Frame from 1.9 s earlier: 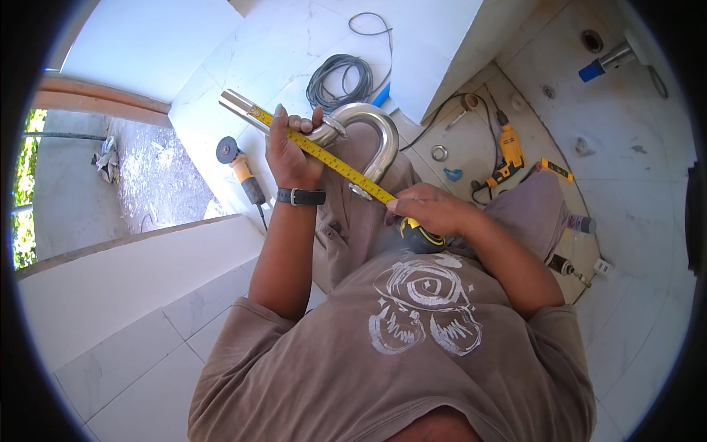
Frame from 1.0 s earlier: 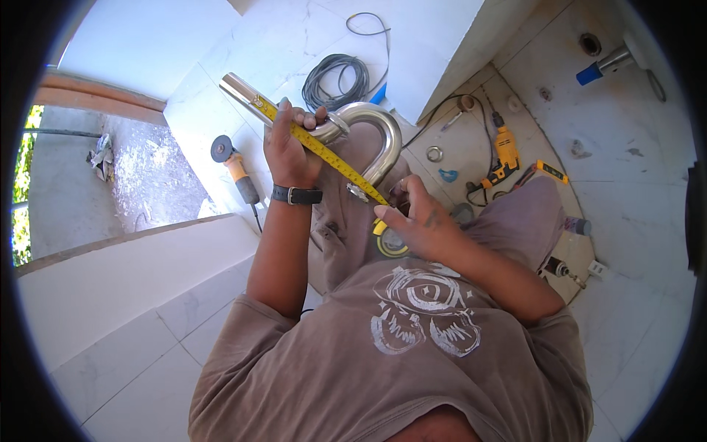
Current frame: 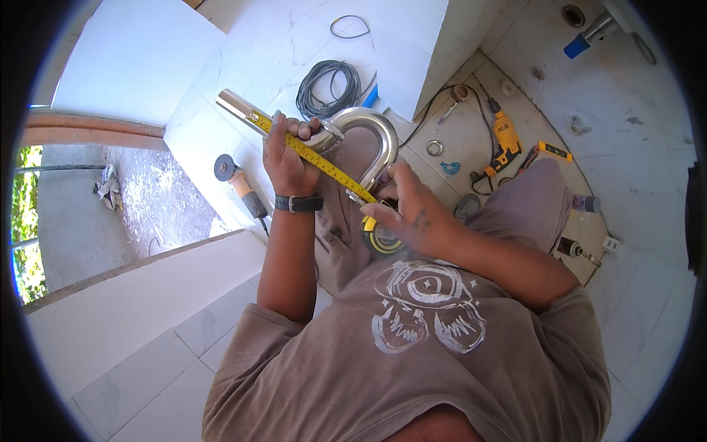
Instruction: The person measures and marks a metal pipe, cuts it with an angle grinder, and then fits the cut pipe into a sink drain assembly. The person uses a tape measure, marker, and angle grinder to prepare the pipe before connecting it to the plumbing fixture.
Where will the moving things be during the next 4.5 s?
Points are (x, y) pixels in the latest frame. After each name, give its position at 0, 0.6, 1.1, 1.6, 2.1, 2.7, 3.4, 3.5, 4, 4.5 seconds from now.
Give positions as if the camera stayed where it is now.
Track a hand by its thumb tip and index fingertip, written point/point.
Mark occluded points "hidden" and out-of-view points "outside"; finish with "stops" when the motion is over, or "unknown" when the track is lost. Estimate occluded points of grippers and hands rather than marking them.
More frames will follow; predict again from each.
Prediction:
chrome P-trap pipe: (335, 128) (339, 144) (352, 139) (394, 134) (399, 136) (385, 142) (382, 160) (381, 160) (380, 159) (393, 164)
yellow and black tape measure: (382, 232) (367, 237) (380, 230) (421, 220) (419, 176) (399, 211) (344, 254) stops
white marker pen: (447, 113) (447, 113) (447, 113) (447, 113) (455, 116) (458, 147) hidden hidden hidden (462, 67)
left hand: (275, 115)/(285, 130) (291, 111)/(296, 107) (286, 110)/(297, 97) (341, 80)/(345, 66) (336, 94)/(332, 86) (333, 98)/(334, 85) (347, 113)/(351, 107) (350, 112)/(353, 106) (358, 111)/(358, 104) (381, 114)/(379, 103)
right hand: (366, 209)/(385, 180) (403, 192)/(416, 165) (541, 69)/(538, 69) (484, 108)/(483, 105) (442, 132)/(441, 130) (455, 148)/(455, 147) (458, 181)/(458, 181) (452, 176)/(455, 176) (455, 165)/(460, 164) (424, 74)/(393, 42)

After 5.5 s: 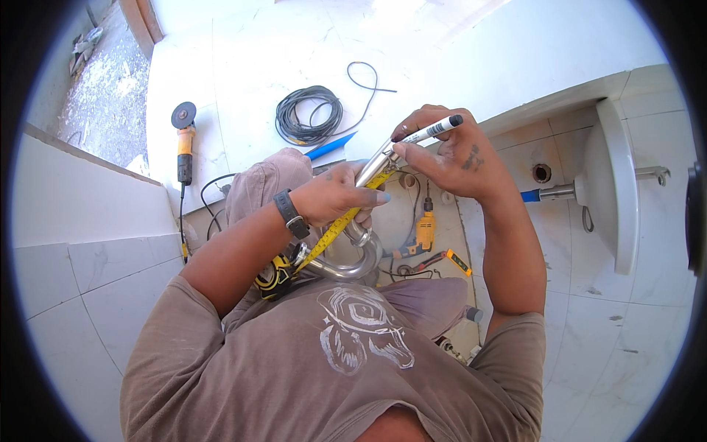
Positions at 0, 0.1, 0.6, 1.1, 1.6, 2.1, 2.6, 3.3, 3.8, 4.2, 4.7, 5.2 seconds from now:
chrome P-trap pipe: (359, 233) (359, 233) (358, 235) (358, 236) (359, 237) (347, 187) (320, 132) (313, 139) (323, 155) (326, 154) (327, 155) (324, 112)
yellow and black tape measure: (274, 277) (273, 277) (274, 277) (274, 277) (275, 278) (284, 259) (359, 206) (382, 233) (378, 234) (401, 231) stops
white marker pen: (425, 133) (424, 134) (424, 134) (422, 136) (429, 135) (449, 210) (358, 214) (385, 235) (364, 226) (352, 220) (358, 218) (367, 131)
left hand: (385, 199)/(386, 190) (386, 200)/(386, 191) (387, 200)/(384, 194) (388, 202)/(383, 196) (387, 203)/(382, 197) (355, 149)/(348, 136) (309, 90)/(293, 91) (317, 108)/(299, 106) (329, 122)/(321, 131) (330, 123)/(325, 123) (333, 132)/(328, 128) (339, 116)/(341, 125)
right hand: (401, 149)/(398, 140) (400, 149)/(398, 140) (401, 150)/(399, 141) (401, 150)/(400, 142) (402, 152)/(402, 142) (438, 196)/(435, 181) (327, 219)/(353, 188) (372, 238)/(391, 223) (377, 237)/(382, 228) (356, 220)/(360, 213) (358, 220)/(370, 208) (357, 137)/(375, 117)

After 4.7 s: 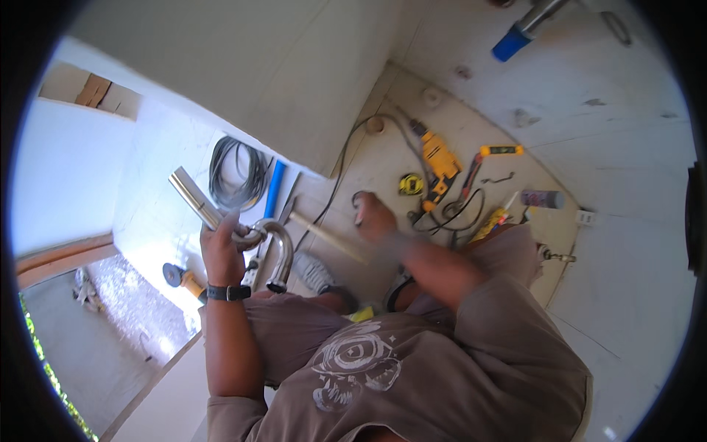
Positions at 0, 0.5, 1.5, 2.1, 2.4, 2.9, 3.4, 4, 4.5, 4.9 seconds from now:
chrome P-trap pipe: (254, 234) (196, 238) (239, 276) (249, 276) (249, 272) (249, 251) (232, 182) (183, 332) (102, 365) (75, 291)
white marker pen: (358, 215) (217, 242) (253, 230) (251, 240) (256, 233) (371, 159) hidden hidden hidden hidden
left hand: (235, 215)/(231, 213) (207, 225)/(218, 228) (219, 261)/(219, 241) (233, 256)/(236, 242) (233, 250)/(238, 238) (241, 226)/(241, 214) (233, 173)/(241, 182) (157, 312)/(164, 306) (96, 368)/(106, 363) (73, 293)/(78, 289)
right hand: (360, 218)/(359, 198) (221, 254)/(197, 239) (225, 226)/(250, 227) (232, 243)/(255, 241) (235, 232)/(258, 241) (357, 157)/(356, 164) (410, 220)/(407, 209) (181, 315)/(206, 298) (95, 372)/(94, 330) (61, 272)/(70, 252)

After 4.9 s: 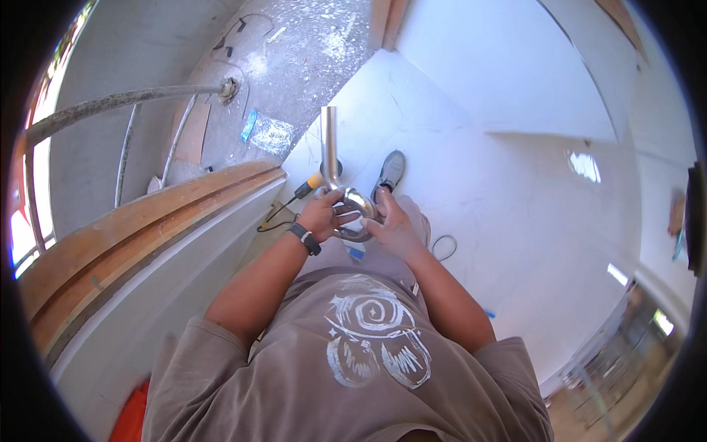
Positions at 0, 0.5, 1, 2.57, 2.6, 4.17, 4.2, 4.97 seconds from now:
chrome P-trap pipe: (344, 196) (297, 118) (271, 239) (347, 265) (348, 265) (306, 145) (308, 144) (292, 123)
orange angle grinder: (315, 180) (315, 180) (315, 180) (332, 171) (335, 170) (343, 80) (344, 79) (304, 99)
left hand: (342, 189)/(345, 191) (330, 160)/(326, 165) (333, 224)/(331, 230) (375, 245)/(378, 251) (375, 247)/(379, 252) (331, 144)/(328, 150) (333, 142)/(331, 149) (302, 141)/(301, 143)
right hand: (364, 220)/(380, 191) (429, 80)/(410, 95) (325, 135)/(329, 139) (328, 162)/(331, 170) (331, 160)/(334, 169) (352, 84)/(356, 82) (355, 84)/(359, 80) (321, 109)/(318, 99)

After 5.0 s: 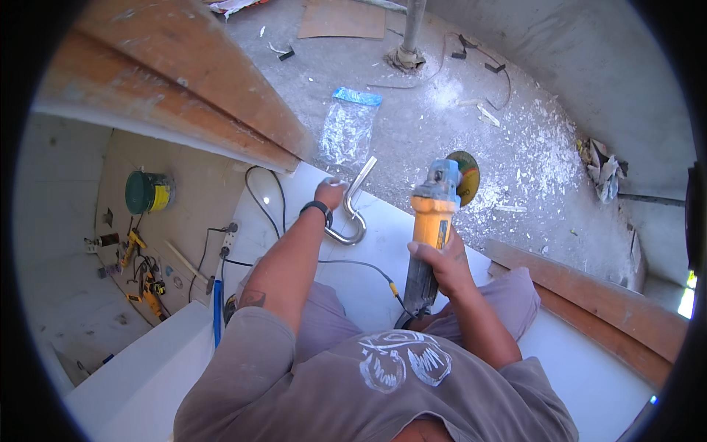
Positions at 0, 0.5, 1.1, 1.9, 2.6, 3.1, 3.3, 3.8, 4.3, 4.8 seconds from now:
orange angle grinder: (433, 227) (460, 273) (459, 275) (345, 222) (321, 266) (342, 202) (364, 180) (423, 193) (409, 186) (389, 178)
clear plastic bag with blue strip: (349, 126) (349, 117) (490, 137) (486, 173) (500, 165) (540, 231) stops
left hand: (346, 183)/(343, 180) (341, 138)/(337, 134) (503, 124)/(499, 124) (363, 224)/(361, 213) (343, 270)/(332, 254) (356, 203)/(350, 185) (365, 171)/(371, 162) (444, 188)/(440, 182) (426, 182)/(419, 181) (408, 186)/(405, 183)
right hand: (413, 248)/(425, 228) (438, 292)/(453, 275) (434, 284)/(453, 267) (468, 193)/(468, 181) (513, 194)/(515, 178) (445, 197)/(441, 177) (381, 246)/(388, 231) (432, 240)/(429, 244) (412, 240)/(423, 234) (399, 231)/(405, 203)

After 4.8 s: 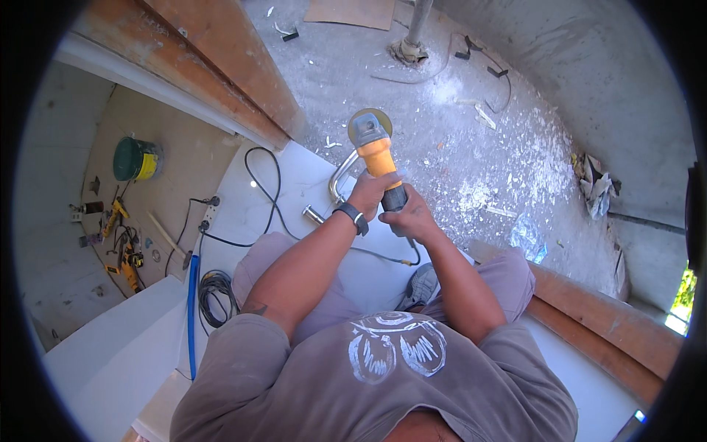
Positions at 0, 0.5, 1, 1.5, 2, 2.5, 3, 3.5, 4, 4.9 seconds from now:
orange angle grinder: (379, 161) (393, 167) (396, 172) (410, 164) (406, 155) (399, 155) stops
left hand: (398, 171)/(395, 169) (414, 181)/(402, 182) (415, 189)/(402, 196) (367, 191)/(352, 188) (355, 211)/(338, 191) (356, 200)/(340, 198) (352, 188)/(343, 196) stops
right hand: (384, 217)/(393, 190) (383, 210)/(409, 190) (387, 212)/(401, 195) (414, 196)/(426, 179) (417, 183)/(424, 163) (411, 183)/(418, 163) stops

